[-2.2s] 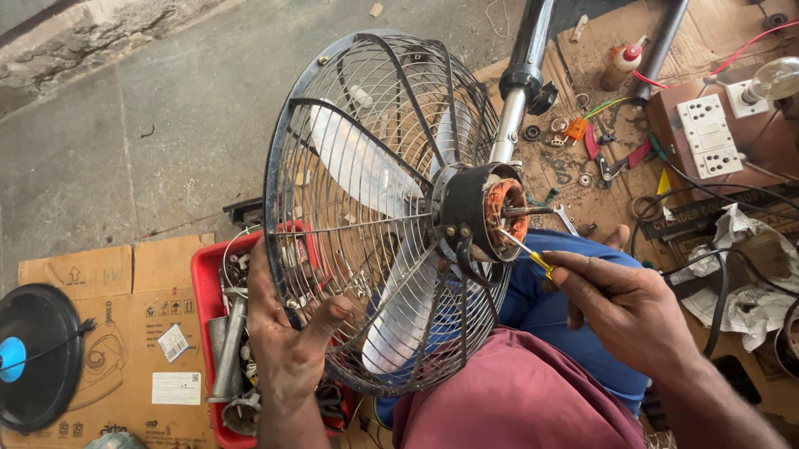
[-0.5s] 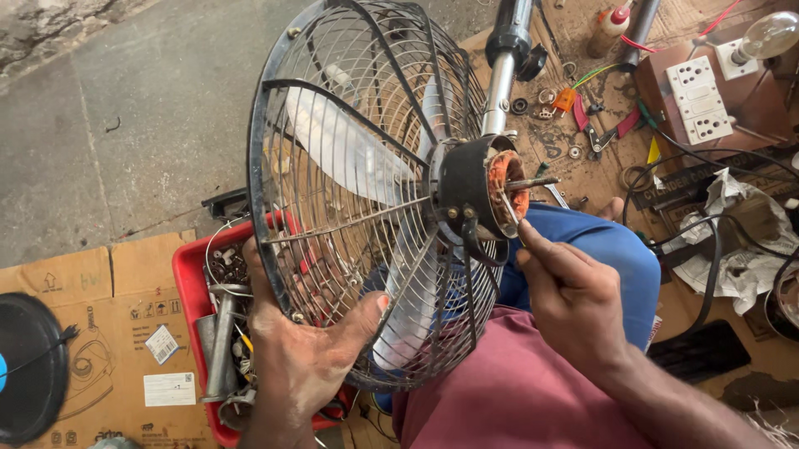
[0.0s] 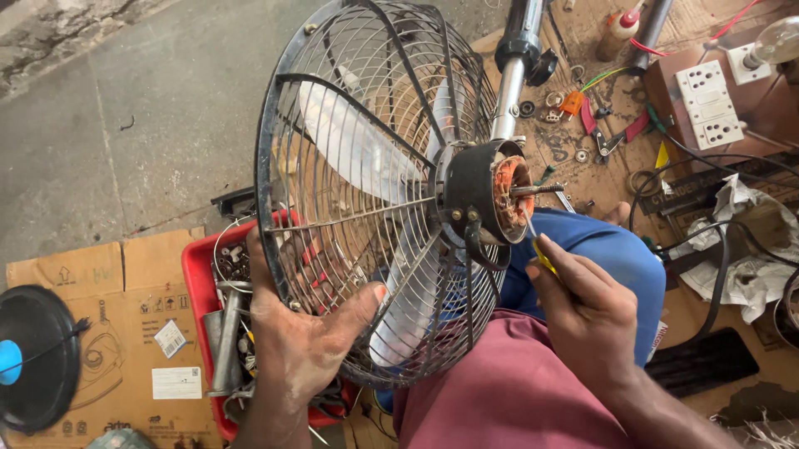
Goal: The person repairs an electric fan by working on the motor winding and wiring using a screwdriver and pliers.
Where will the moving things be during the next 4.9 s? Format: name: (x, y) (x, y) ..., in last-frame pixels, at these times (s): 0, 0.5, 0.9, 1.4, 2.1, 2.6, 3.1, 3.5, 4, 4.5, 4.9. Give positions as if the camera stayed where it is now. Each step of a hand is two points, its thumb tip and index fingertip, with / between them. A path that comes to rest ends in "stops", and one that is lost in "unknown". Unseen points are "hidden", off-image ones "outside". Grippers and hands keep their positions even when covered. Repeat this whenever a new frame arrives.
small yellow-handled screwdriver: (541, 252) (533, 244) (533, 235) (564, 259) (528, 244) (535, 242) (548, 253) (549, 264) (550, 264) (561, 252) (553, 223)
left hand: (373, 287)/(294, 217) (375, 285)/(303, 216) (380, 289)/(302, 217) (373, 287)/(289, 218) (378, 294)/(296, 221) (373, 293)/(290, 220) (374, 293)/(290, 219) (375, 291)/(297, 218) (376, 289)/(308, 225) stops
right hand: (535, 269)/(542, 236) (541, 270)/(536, 238) (535, 260)/(536, 229) (583, 261)/(564, 233) (541, 265)/(532, 233) (556, 261)/(540, 233) (566, 252)/(539, 231) (572, 263)/(543, 245) (569, 257)/(542, 246) (574, 238)/(551, 234) (563, 230)/(556, 223)

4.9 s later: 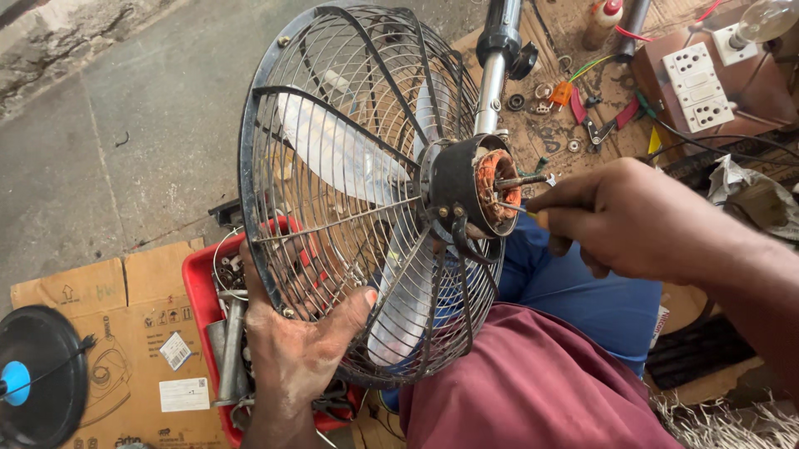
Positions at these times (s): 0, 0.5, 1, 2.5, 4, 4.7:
pedestal fan with black wire cage: (401, 193) (399, 189) (379, 203) (409, 214) stops
small yellow-handled screwdriver: (537, 216) (510, 225) (505, 259) (562, 234) (498, 325) (382, 330)
red-handled combination pliers: hidden hidden hidden (678, 258) (678, 258) (695, 275)
left hand: (365, 292)/(291, 231) (323, 271)/(324, 259) (268, 255)/(267, 255) (309, 257)/(322, 255) (488, 337)/(492, 302) (388, 353)/(382, 330)
right hand: (547, 222)/(540, 215) (522, 250)/(513, 213) (498, 254)/(501, 244) (550, 245)/(556, 241) (520, 326)/(516, 313) (701, 305)/(705, 294)

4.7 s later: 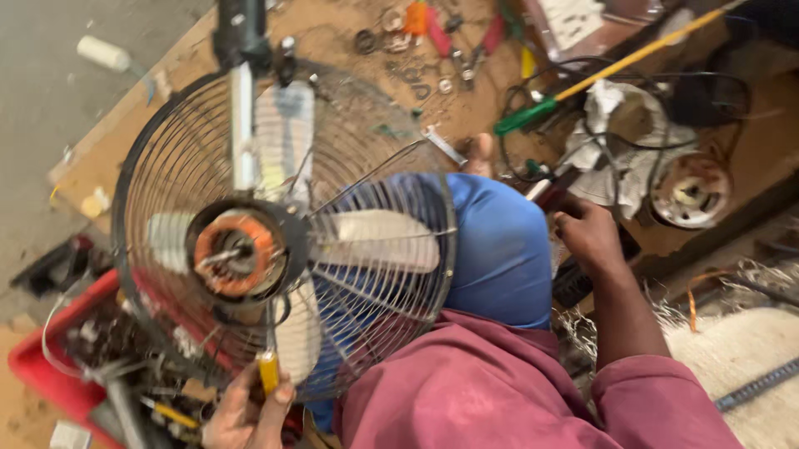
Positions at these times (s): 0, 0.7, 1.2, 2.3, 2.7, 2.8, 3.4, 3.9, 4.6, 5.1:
small yellow-handled screwdriver: (268, 359) outside outside (53, 338) (91, 320) (110, 313) (268, 296) (275, 291) (271, 289) (279, 290)
red-handled combination pliers: (553, 190) hidden hidden (623, 140) (576, 159) (560, 172) (447, 237) (399, 340) (396, 315) (379, 318)
left hand: (283, 383)/(268, 358) outside outside (91, 334)/(39, 328) (116, 311)/(76, 301) (131, 307)/(88, 296) (284, 290)/(249, 287) (289, 283)/(260, 279) (260, 261)/(261, 285) (269, 265)/(263, 279)
right hand: (561, 216)/(561, 203) (424, 225)/(427, 215) (429, 246)/(431, 237) (612, 155)/(604, 138) (584, 180)/(575, 152) (565, 192)/(554, 156) (471, 300)/(435, 212) (411, 339)/(400, 293) (377, 317)/(384, 299) (368, 322)/(381, 319)

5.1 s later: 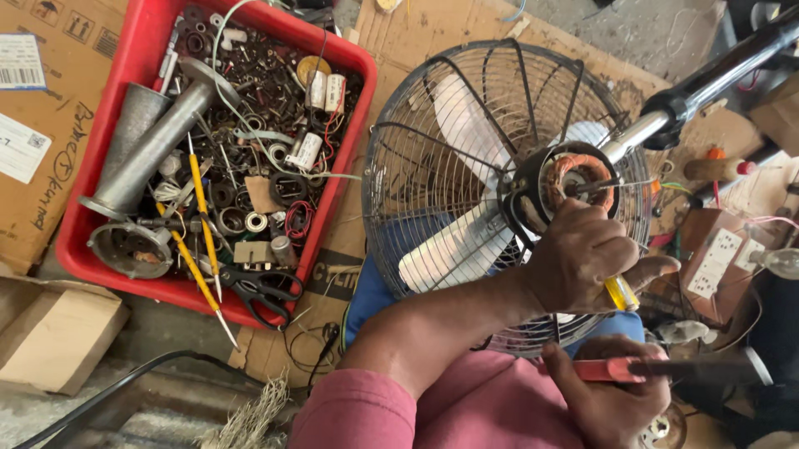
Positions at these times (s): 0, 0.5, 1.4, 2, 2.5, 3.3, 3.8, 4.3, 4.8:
small yellow-handled screwdriver: (614, 284) (607, 284) (597, 285) (584, 235) (502, 196) (499, 150) (502, 128) (520, 121) (485, 100)
red-handled combination pliers: (649, 369) (629, 367) (625, 361) (600, 363) (599, 369) (563, 350) (566, 344) (560, 343) (554, 342)
left hand: (663, 276)/(616, 268) (662, 273)/(610, 266) (640, 284)/(601, 274) (647, 219)/(611, 211) (500, 193)/(527, 165) (511, 168)/(485, 170) (507, 152)/(480, 152) (526, 160)/(511, 171) (493, 145)/(473, 144)
right hand: (548, 345)/(572, 355) (541, 343)/(570, 345) (539, 349)/(573, 346) (565, 395)/(584, 351) (577, 402)/(594, 357) (545, 379)/(561, 334) (545, 373)/(560, 327) (540, 371)/(554, 327) (537, 370)/(552, 328)

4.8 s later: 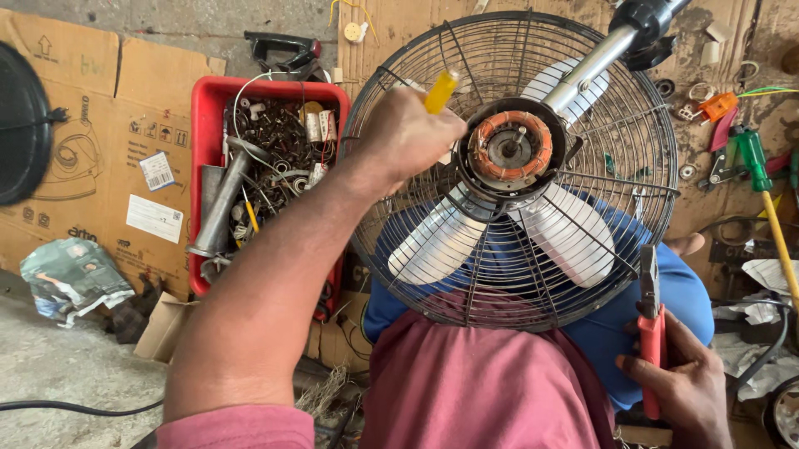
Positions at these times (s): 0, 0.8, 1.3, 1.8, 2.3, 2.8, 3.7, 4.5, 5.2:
small yellow-handled screwdriver: (438, 97) (467, 120) (445, 122) (412, 110) (491, 174) (573, 237) (584, 234) (613, 220) (603, 227)
red-handled combination pliers: (650, 328) (644, 325) (668, 349) (694, 337) (700, 339) (721, 332) (722, 327) (713, 324) (613, 288)
left hand: (455, 136)/(447, 139) (476, 143)/(452, 137) (465, 134)/(458, 127) (452, 89)/(449, 127) (555, 200)/(510, 188) (602, 238)/(577, 232) (626, 229)/(584, 233) (631, 235)/(613, 210) (622, 224)/(604, 212)
right hand: (624, 361)/(650, 311) (618, 359)/(646, 308) (659, 391)/(652, 333) (682, 370)/(672, 323) (689, 373)/(674, 325) (711, 370)/(700, 322) (712, 366)/(705, 314) (642, 363)/(695, 312) (552, 293)/(595, 284)

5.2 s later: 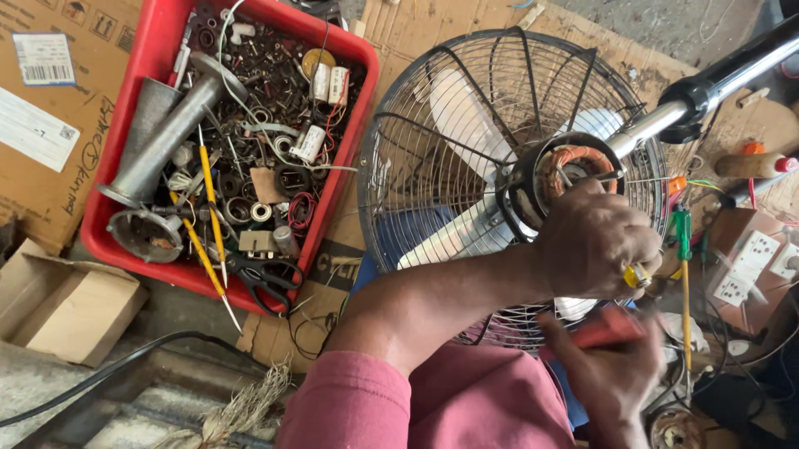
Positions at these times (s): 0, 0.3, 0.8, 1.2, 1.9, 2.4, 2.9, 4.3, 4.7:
small yellow-handled screwdriver: (632, 273) (626, 272) (625, 270) (624, 269) (615, 270) (615, 277) (582, 221) (544, 191) (509, 197)
red-handled combination pliers: (618, 327) (628, 304) (626, 301) (641, 334) (623, 336) (641, 342) (658, 369) (615, 356) (612, 352)
left hand: (649, 274)/(640, 260) (653, 276)/(637, 264) (651, 268)/(639, 263) (645, 267)/(633, 259) (636, 269)/(623, 265) (634, 283)/(623, 279) (649, 218)/(639, 203) (550, 194)/(545, 175) (538, 195)/(534, 168)
right hand: (555, 322)/(598, 320) (550, 326)/(593, 324) (548, 321)/(587, 327) (544, 313)/(577, 315) (533, 319)/(567, 334) (559, 339)/(585, 343) (602, 373)/(630, 360) (572, 365)/(593, 347) (565, 365)/(584, 349)

